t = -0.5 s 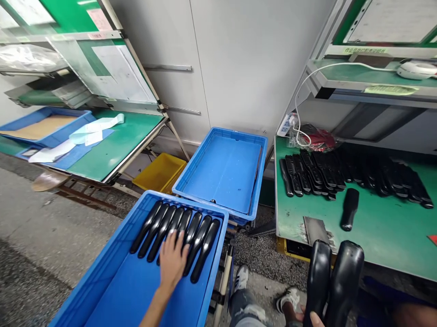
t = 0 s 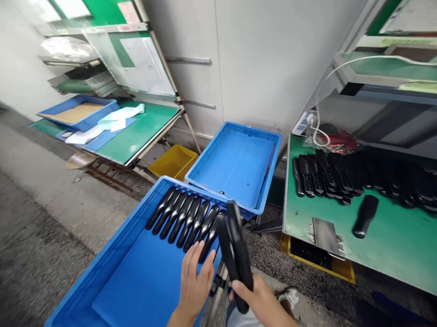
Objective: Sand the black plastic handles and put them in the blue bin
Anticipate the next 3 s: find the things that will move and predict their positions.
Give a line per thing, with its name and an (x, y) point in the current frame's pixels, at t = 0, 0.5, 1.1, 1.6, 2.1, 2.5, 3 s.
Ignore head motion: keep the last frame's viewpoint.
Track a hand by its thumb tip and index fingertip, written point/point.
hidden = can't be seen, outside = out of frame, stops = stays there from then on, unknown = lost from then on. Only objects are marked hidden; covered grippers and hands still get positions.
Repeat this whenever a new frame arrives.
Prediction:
black plastic handle: (228, 257) (170, 310) (188, 294) (188, 294) hidden hidden hidden
black plastic handle: (240, 247) (177, 248) (182, 267) (216, 290) hidden hidden hidden
black plastic handle: (365, 216) (365, 216) (365, 216) (365, 216) (377, 211) (397, 234) (387, 230)
left hand: (208, 263)/(213, 248) (164, 323)/(168, 309) (171, 312)/(164, 294) unknown
right hand: (234, 281)/(232, 299) (185, 279)/(196, 288) (198, 294)/(204, 302) (246, 279)/(237, 265) (396, 226)/(403, 222) outside outside

